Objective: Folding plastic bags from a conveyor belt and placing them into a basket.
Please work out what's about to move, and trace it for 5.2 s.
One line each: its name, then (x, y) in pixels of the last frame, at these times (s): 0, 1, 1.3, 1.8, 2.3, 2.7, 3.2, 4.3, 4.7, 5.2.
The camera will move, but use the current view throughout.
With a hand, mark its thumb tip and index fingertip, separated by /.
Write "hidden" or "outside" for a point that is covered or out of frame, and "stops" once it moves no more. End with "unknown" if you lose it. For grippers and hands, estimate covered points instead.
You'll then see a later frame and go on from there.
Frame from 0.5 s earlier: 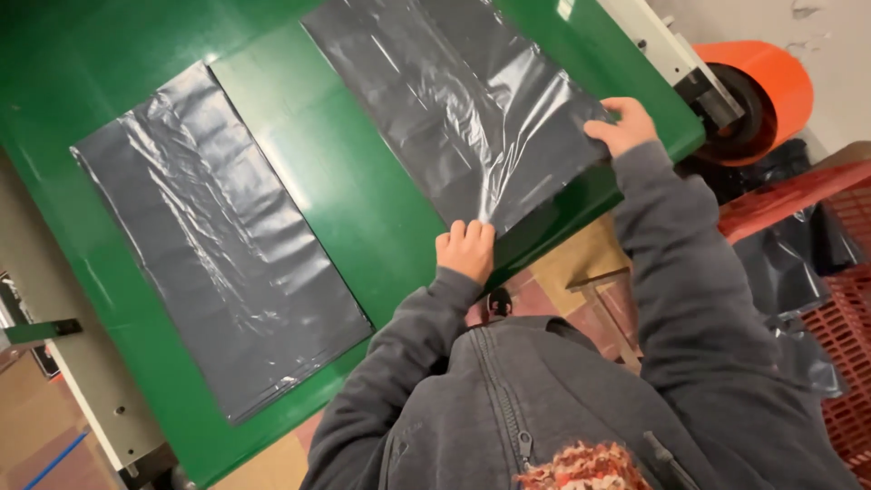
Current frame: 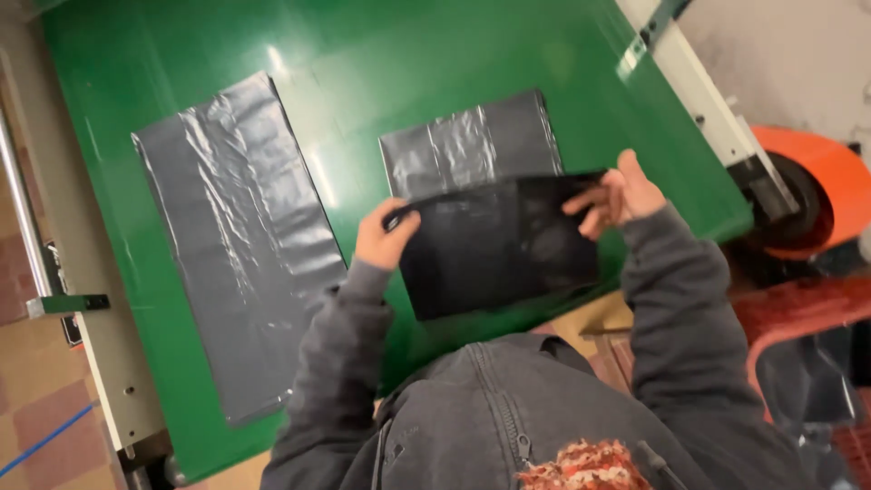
dark gray plastic bag: (490, 211) (485, 225) (493, 217) (519, 226) (545, 244) (483, 250) stops
dark gray plastic bag: (242, 245) (242, 245) (242, 245) (242, 245) (242, 245) (242, 245) (242, 245) (169, 242) (144, 222) (50, 291)
left hand: (418, 220)/(411, 213) (363, 206)/(419, 198) (406, 237)/(407, 218) (495, 293)/(487, 289) (512, 236)/(499, 234) (453, 254)/(428, 235) (309, 404)/(280, 368) (154, 197)/(144, 195) (173, 207)/(145, 194) (76, 282)/(139, 259)
right hand: (626, 154)/(580, 188) (549, 201)/(546, 193) (566, 239)/(556, 230) (511, 296)/(494, 266) (568, 258)/(562, 258) (565, 262)/(563, 253) (317, 352)/(295, 328) (285, 160)/(293, 150) (278, 167)/(283, 139) (269, 269)/(248, 265)

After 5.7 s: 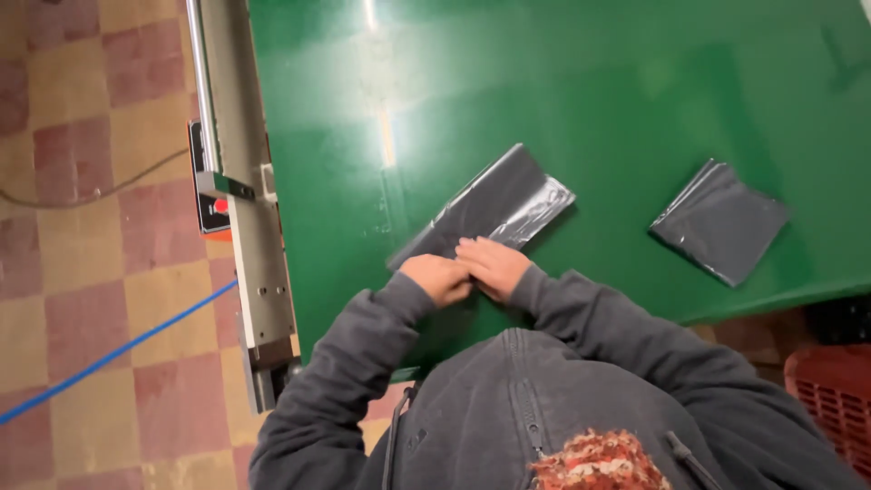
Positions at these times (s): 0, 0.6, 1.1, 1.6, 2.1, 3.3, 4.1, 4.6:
dark gray plastic bag: (720, 222) (720, 222) (735, 241) (741, 267) outside outside hidden hidden
dark gray plastic bag: (490, 215) (523, 217) (723, 236) (712, 260) outside outside hidden hidden
dark gray plastic bag: hidden hidden hidden hidden hidden outside outside (719, 208)
left hand: (453, 267)/(450, 265) (515, 204)/(492, 193) (731, 218)/(699, 208) (754, 251)/(748, 233) outside (818, 395)/(827, 381) (695, 375)/(706, 323) (708, 355)/(696, 325)
right hand: (480, 278)/(462, 251) (550, 236)/(545, 236) (793, 236)/(830, 229) (791, 265)/(849, 219) outside outside (809, 284)/(867, 268) (836, 249)/(869, 234)

